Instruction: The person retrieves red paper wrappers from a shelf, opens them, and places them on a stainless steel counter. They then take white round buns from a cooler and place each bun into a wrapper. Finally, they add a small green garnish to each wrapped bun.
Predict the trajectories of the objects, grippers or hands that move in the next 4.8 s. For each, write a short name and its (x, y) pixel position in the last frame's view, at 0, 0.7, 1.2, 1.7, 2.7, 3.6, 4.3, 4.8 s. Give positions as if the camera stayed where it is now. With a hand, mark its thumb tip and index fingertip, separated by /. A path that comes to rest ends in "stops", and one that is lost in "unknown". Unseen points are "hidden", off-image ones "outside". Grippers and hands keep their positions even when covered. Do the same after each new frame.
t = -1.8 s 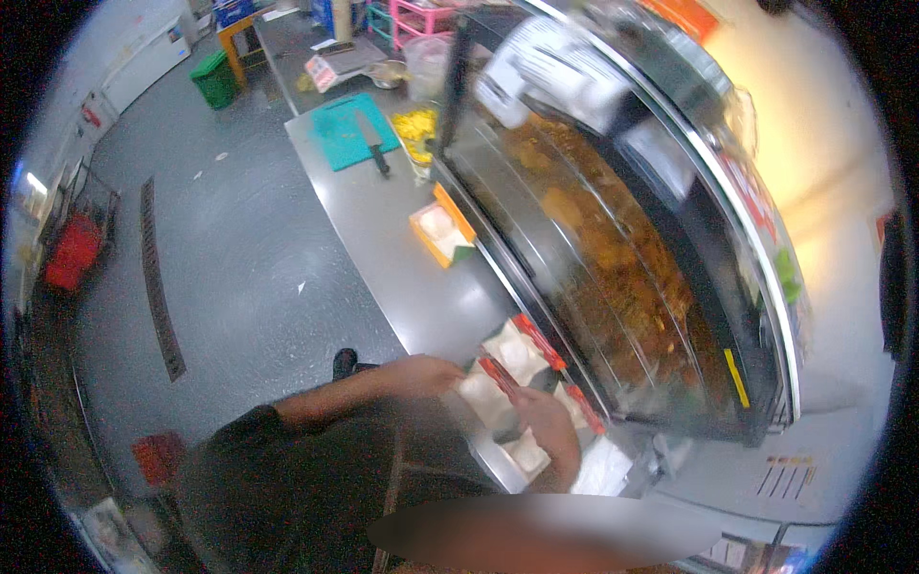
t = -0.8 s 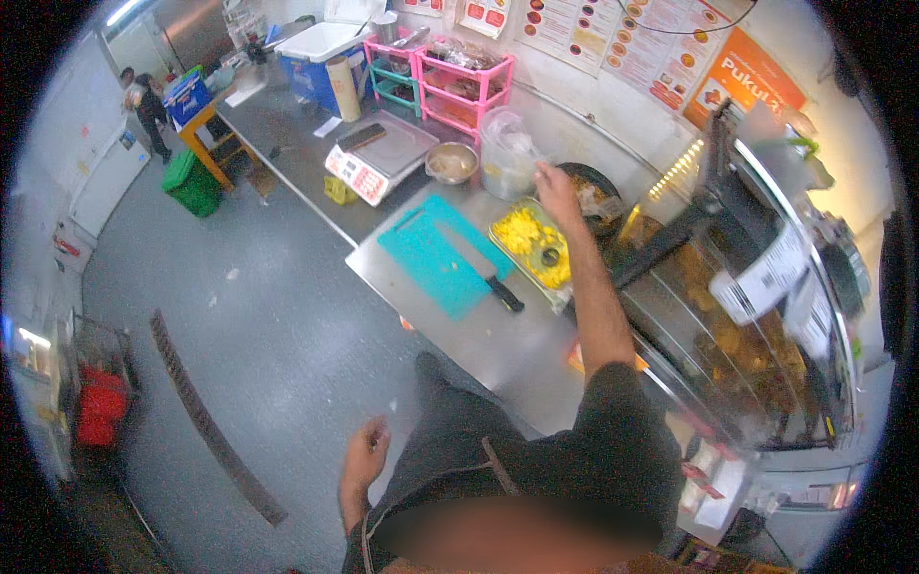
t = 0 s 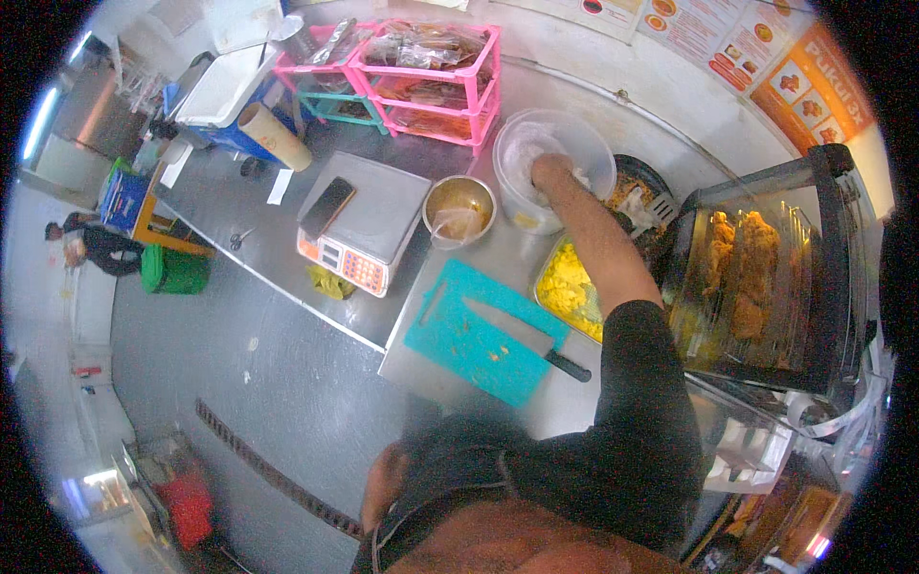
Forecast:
green garnish packet: hidden hidden hidden (573, 165) (343, 328) (425, 377) (615, 504) (673, 480)
green garnish packet: hidden hidden hidden hidden hidden (544, 409) (622, 513) (668, 517)
left hand: (406, 460)/(400, 447) (357, 409)/(355, 394) (347, 386)/(348, 371) (346, 360)/(349, 344) (337, 310)/(346, 302) (434, 392)/(436, 386) (616, 526)/(620, 510) (675, 499)/(676, 481)
right hand: (542, 184)/(543, 178) (561, 214)/(561, 206) (562, 200)/(558, 191) (581, 171)/(585, 171) (587, 169)/(590, 166) (550, 406)/(549, 396) (624, 516)/(625, 509) (675, 519)/(674, 512)

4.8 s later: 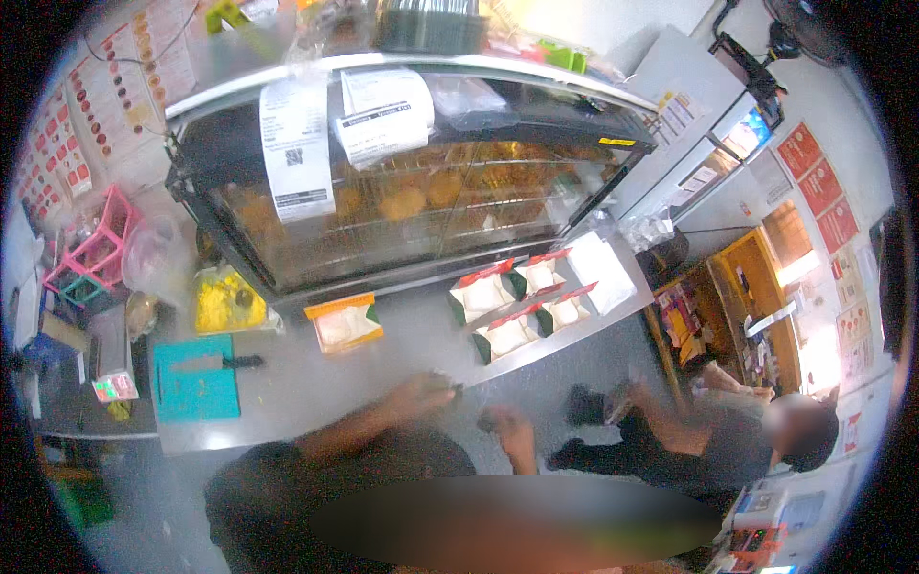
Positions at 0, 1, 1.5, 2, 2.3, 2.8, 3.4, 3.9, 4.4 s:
green garnish packet: (442, 387) (452, 352) (501, 336) (518, 324) (483, 316) (463, 298) (472, 288) stops
green garnish packet: hidden hidden hidden (517, 330) (538, 282) hidden hidden (516, 282) hidden
green garnish packet: (488, 420) (499, 350) hidden hidden hidden hidden hidden hidden hidden
left hand: (450, 401)/(444, 385) (456, 352)/(443, 345) (506, 336)/(498, 332) (513, 317)/(506, 317) (475, 300)/(472, 304) (455, 303)/(454, 291) (467, 309)/(466, 283) (398, 398)/(394, 382) (414, 555)/(415, 555)
right hand: (498, 417)/(492, 411) (504, 350)/(502, 331) (560, 331)/(555, 330) (524, 335)/(516, 318) (536, 285)/(535, 283) (589, 289)/(582, 291) (559, 312)/(556, 304) (565, 317)/(565, 307) (442, 370)/(445, 357)

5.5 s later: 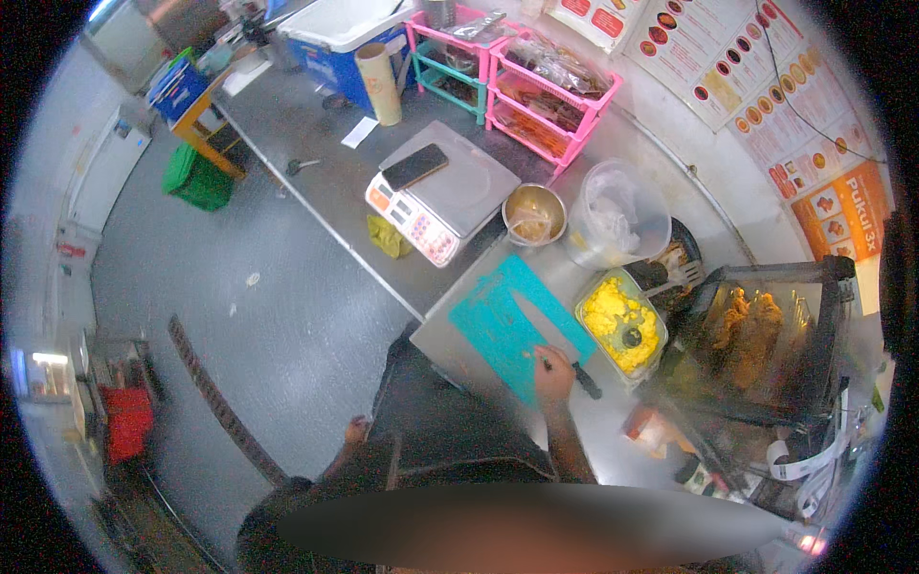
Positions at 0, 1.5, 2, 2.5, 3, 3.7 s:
red sauce packet: hidden (520, 146) (489, 124) (454, 307) (485, 370) (543, 377)
left hand: (369, 418)/(365, 413) (509, 132)/(508, 129) (484, 113)/(487, 122) (456, 294)/(460, 296) (434, 325)/(454, 312) (356, 359)/(364, 340)
right hand: (539, 356)/(537, 350) (429, 394)/(436, 395) (456, 368)/(466, 368) (443, 321)/(474, 307) (483, 363)/(489, 365) (433, 410)/(443, 394)

